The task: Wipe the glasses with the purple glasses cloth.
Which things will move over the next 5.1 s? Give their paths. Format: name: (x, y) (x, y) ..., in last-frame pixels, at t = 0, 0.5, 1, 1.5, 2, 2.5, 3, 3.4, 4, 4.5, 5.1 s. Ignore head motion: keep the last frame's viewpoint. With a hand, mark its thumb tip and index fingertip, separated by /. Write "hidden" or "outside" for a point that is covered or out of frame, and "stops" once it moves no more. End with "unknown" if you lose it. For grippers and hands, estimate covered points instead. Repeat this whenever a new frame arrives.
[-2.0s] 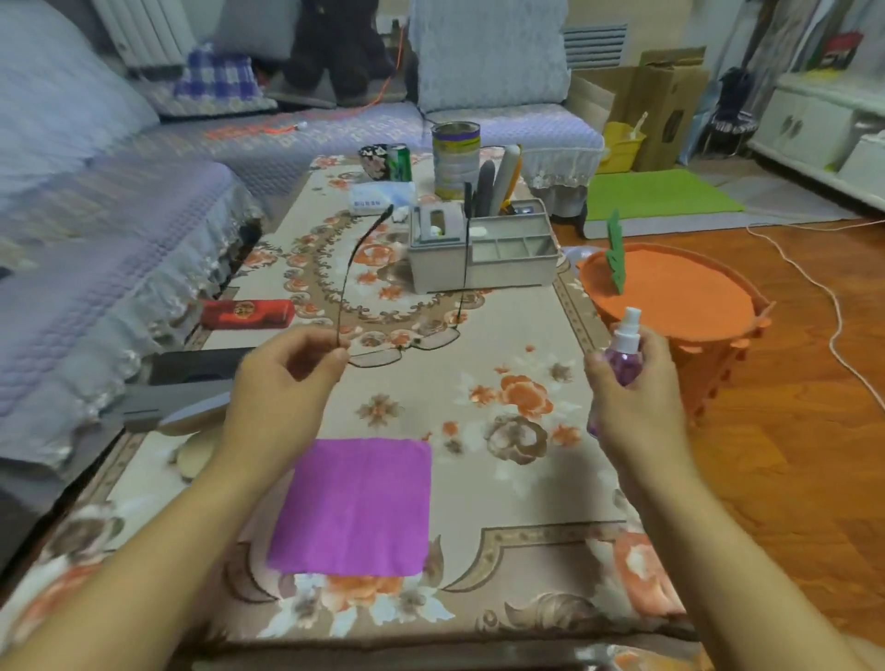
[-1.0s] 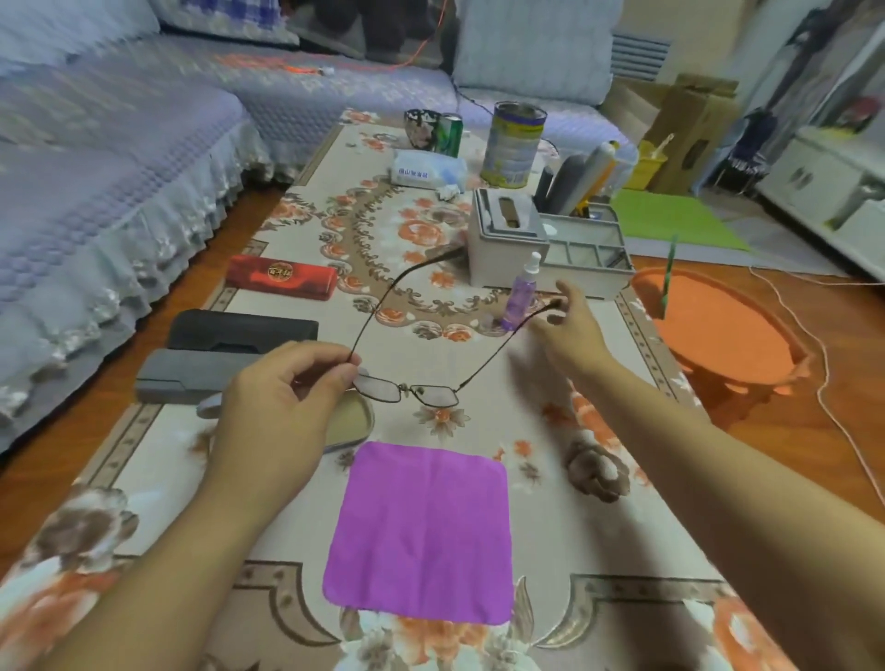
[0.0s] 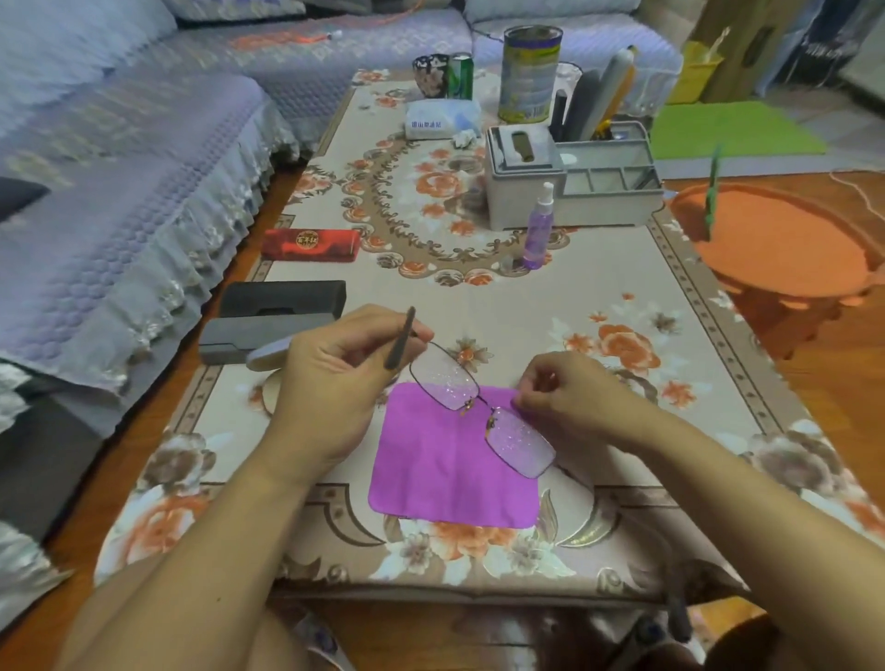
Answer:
metal-framed eyeglasses: (484, 404) (495, 424) (487, 416) (520, 425) (527, 425) (532, 437) (558, 484) (575, 464) (564, 471) (556, 472) (545, 452)
purple glasses cloth: (456, 455) (534, 400) (536, 398) (620, 385) (595, 395) (615, 372) (548, 432) (534, 429) (513, 430) (527, 437) (532, 434)
left hand: (430, 335)/(437, 326) (437, 354)/(454, 342) (431, 347)/(451, 334) (464, 357)/(486, 342) (468, 359)/(483, 349) (476, 366)/(489, 353) (511, 390)/(519, 382) (511, 388)/(523, 375) (502, 389)/(510, 374) (501, 387)/(508, 367) (486, 369)/(494, 361)
right hand: (516, 401)/(527, 405) (602, 350)/(593, 335) (596, 390)/(586, 353) (665, 321)/(631, 300) (631, 309)/(578, 274) (667, 327)/(613, 308) (537, 392)/(518, 367) (529, 403)/(500, 374) (517, 391)/(474, 392) (529, 406)/(494, 411) (548, 408)/(519, 422)

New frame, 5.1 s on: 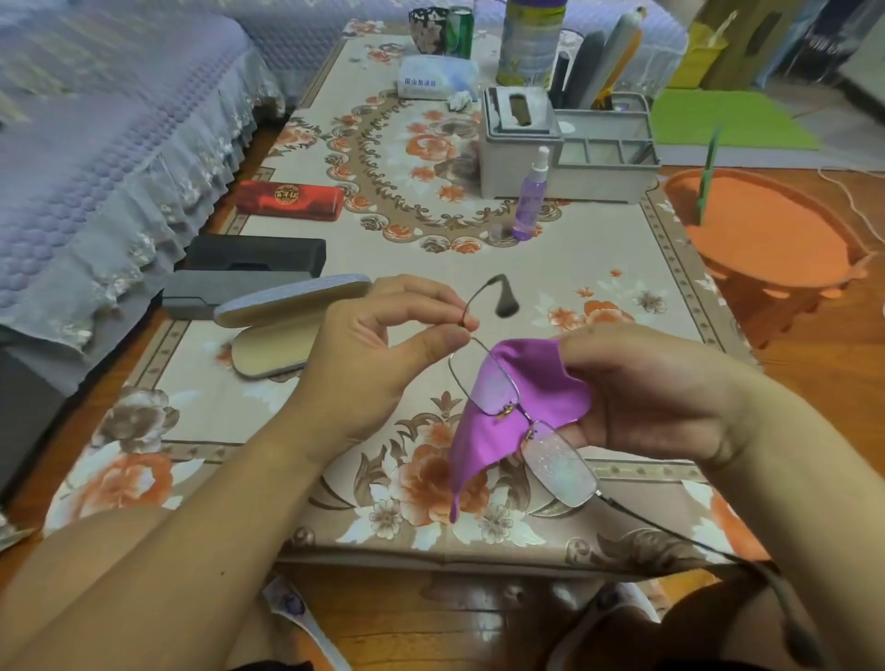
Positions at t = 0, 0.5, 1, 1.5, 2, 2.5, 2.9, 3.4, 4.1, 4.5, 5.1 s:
metal-framed eyeglasses: (524, 416) (524, 431) (518, 458) (509, 438) (527, 451) (519, 458) (525, 456) (493, 473) (486, 474) (485, 475) (485, 467)
purple glasses cloth: (512, 400) (477, 410) (482, 435) (457, 414) (471, 431) (457, 438) (457, 430) (474, 449) (470, 436) (450, 447) (471, 445)
left hand: (468, 329)/(477, 321) (480, 338)/(486, 324) (506, 365)/(510, 346) (485, 353)/(492, 337) (494, 360)/(501, 346) (477, 376)/(484, 365) (487, 374)/(475, 357) (497, 368)/(514, 358) (486, 360)/(499, 356) (489, 357)/(502, 359) (489, 350)/(501, 341)
right hand: (529, 374)/(498, 387) (507, 410)/(460, 412) (499, 446)/(467, 442) (481, 401)/(462, 414) (477, 397)/(471, 410) (471, 419)/(450, 415) (471, 389)/(455, 400) (489, 459)/(456, 451) (433, 412)/(436, 428) (476, 443)/(445, 450) (470, 446)/(468, 445)

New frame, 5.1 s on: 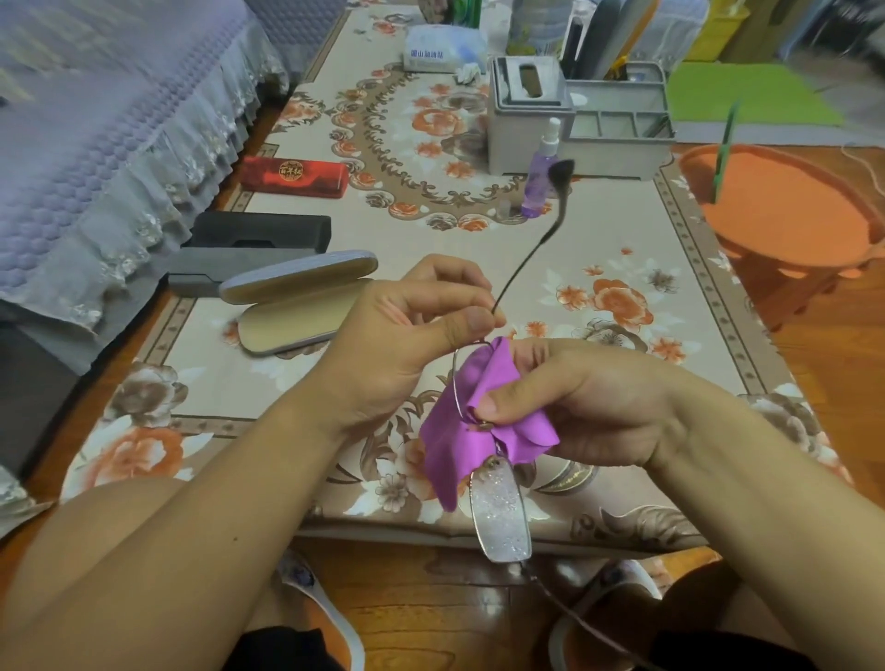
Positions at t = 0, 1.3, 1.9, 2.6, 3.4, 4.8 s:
metal-framed eyeglasses: (491, 440) (497, 365) (487, 382) (476, 340) (479, 336) (482, 356)
purple glasses cloth: (477, 418) (494, 361) (482, 392) (641, 304) (506, 384) (468, 412)
left hand: (496, 322)/(508, 313) (432, 256)/(445, 260) (449, 276)/(457, 278) (423, 251)/(429, 243) (429, 232)/(438, 236) (445, 264)/(448, 261)
right hand: (476, 419)/(474, 417) (510, 326)/(491, 343) (488, 403)/(471, 388) (625, 301)/(614, 280) (590, 245)/(589, 251) (484, 403)/(468, 403)

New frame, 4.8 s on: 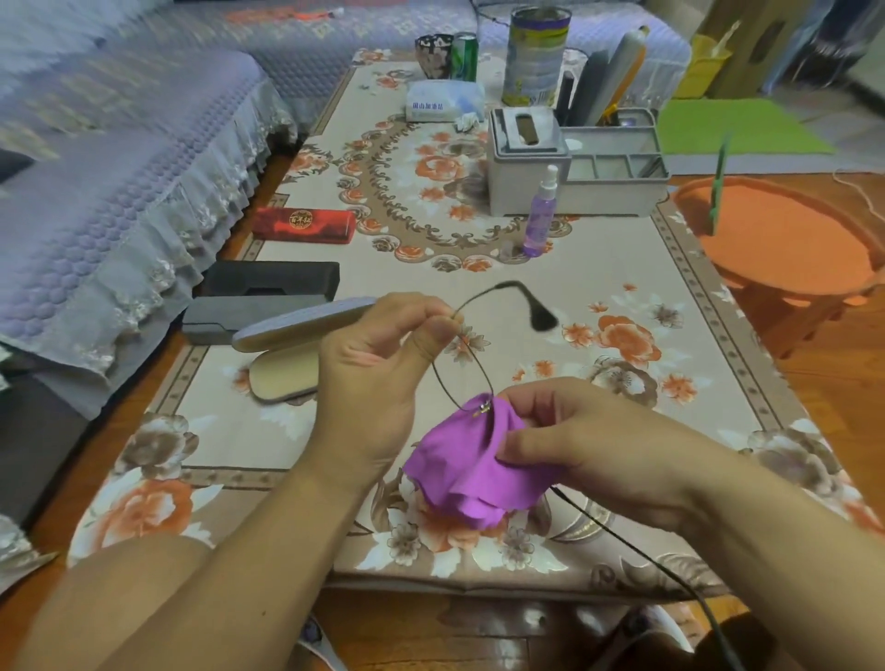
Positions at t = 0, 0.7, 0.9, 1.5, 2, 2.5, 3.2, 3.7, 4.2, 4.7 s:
metal-framed eyeglasses: (492, 407) (478, 386) (480, 383) (481, 407) (479, 405) (474, 401) (466, 395) (478, 408) (478, 384) (466, 391)
purple glasses cloth: (480, 461) (479, 452) (478, 449) (482, 480) (519, 361) (575, 451) (516, 481) (501, 489) (470, 450) (478, 460)
left hand: (453, 318)/(456, 313) (419, 305)/(426, 300) (415, 301)/(424, 298) (429, 314)/(435, 313) (415, 305)/(424, 300) (414, 294)/(424, 296) (419, 296)/(426, 290) (438, 309)/(447, 308) (416, 298)/(426, 297) (410, 296)/(418, 292)
right hand: (495, 451)/(480, 451) (499, 414)/(479, 447) (503, 421)/(477, 432) (486, 455)/(471, 467) (535, 339)/(506, 363) (580, 422)/(545, 435) (470, 440)/(489, 460) (478, 468)/(475, 465) (499, 394)/(477, 429) (482, 457)/(456, 438)

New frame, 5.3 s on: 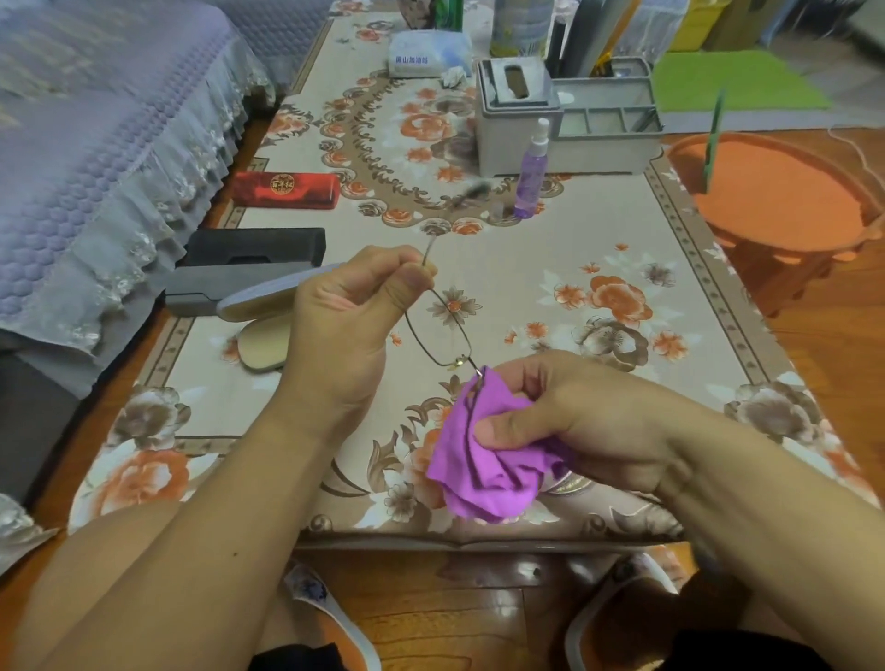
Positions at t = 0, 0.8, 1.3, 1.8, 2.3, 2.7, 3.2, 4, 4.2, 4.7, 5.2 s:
metal-framed eyeglasses: (473, 367) (460, 338) (478, 357) (467, 351) (471, 371) (466, 357) (474, 354) (497, 420) (510, 434) (537, 418) (429, 311)
purple glasses cloth: (491, 447) (584, 396) (506, 417) (499, 377) (506, 441) (489, 428) (481, 403) (478, 414) (502, 402) (541, 330) (589, 368)
left hand: (430, 271)/(440, 267) (412, 251)/(418, 246) (463, 291)/(466, 288) (427, 269)/(428, 266) (434, 264)/(444, 264) (420, 261)/(428, 257) (422, 262)/(428, 262) (478, 302)/(483, 304) (496, 329)/(502, 327) (494, 321)/(500, 318) (336, 240)/(343, 225)
right hand: (482, 446)/(459, 437) (575, 369)/(565, 398) (511, 412)/(485, 405) (500, 373)/(478, 363) (510, 462)/(491, 430) (467, 442)/(482, 413) (483, 391)/(460, 383) (487, 398)/(440, 395) (492, 416)/(461, 395) (527, 333)/(521, 298) (585, 350)/(565, 341)

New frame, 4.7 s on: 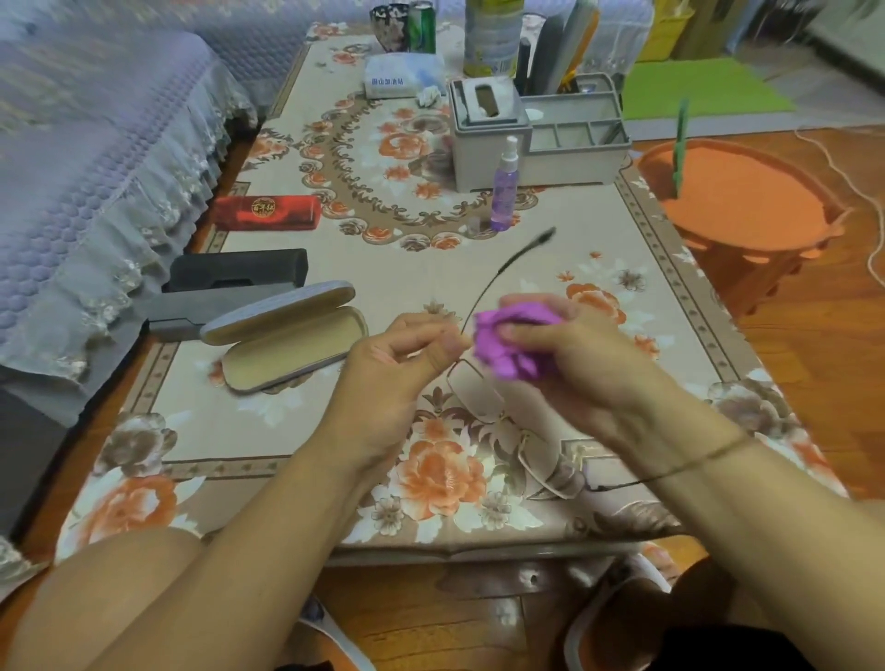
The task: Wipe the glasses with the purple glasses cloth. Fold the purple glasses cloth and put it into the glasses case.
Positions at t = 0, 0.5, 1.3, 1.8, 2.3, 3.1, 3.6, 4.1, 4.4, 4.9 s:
metal-framed eyeglasses: (512, 426) (404, 328) (457, 363) (448, 360) (437, 357) (463, 379) (468, 368) (435, 322) (504, 313) (532, 317)
purple glasses cloth: (514, 340) (563, 375) (589, 319) (522, 322) (464, 373) (487, 469) (497, 427) (581, 398) (591, 353) (617, 327)
left hand: (466, 335)/(472, 331) (311, 264)/(317, 250) (386, 282)/(394, 276) (374, 283)/(383, 277) (372, 280)/(379, 277) (414, 295)/(420, 292) (394, 287)/(398, 281) (335, 278)/(338, 269) (413, 314)/(420, 303) (459, 351)/(473, 349)
right hand: (500, 344)/(494, 311) (558, 358)/(539, 350) (597, 268)/(603, 285) (555, 286)/(552, 348) (495, 330)/(466, 354) (488, 451)/(470, 439) (515, 377)/(501, 392) (562, 374)/(550, 368) (571, 316)/(570, 293) (618, 293)/(604, 289)

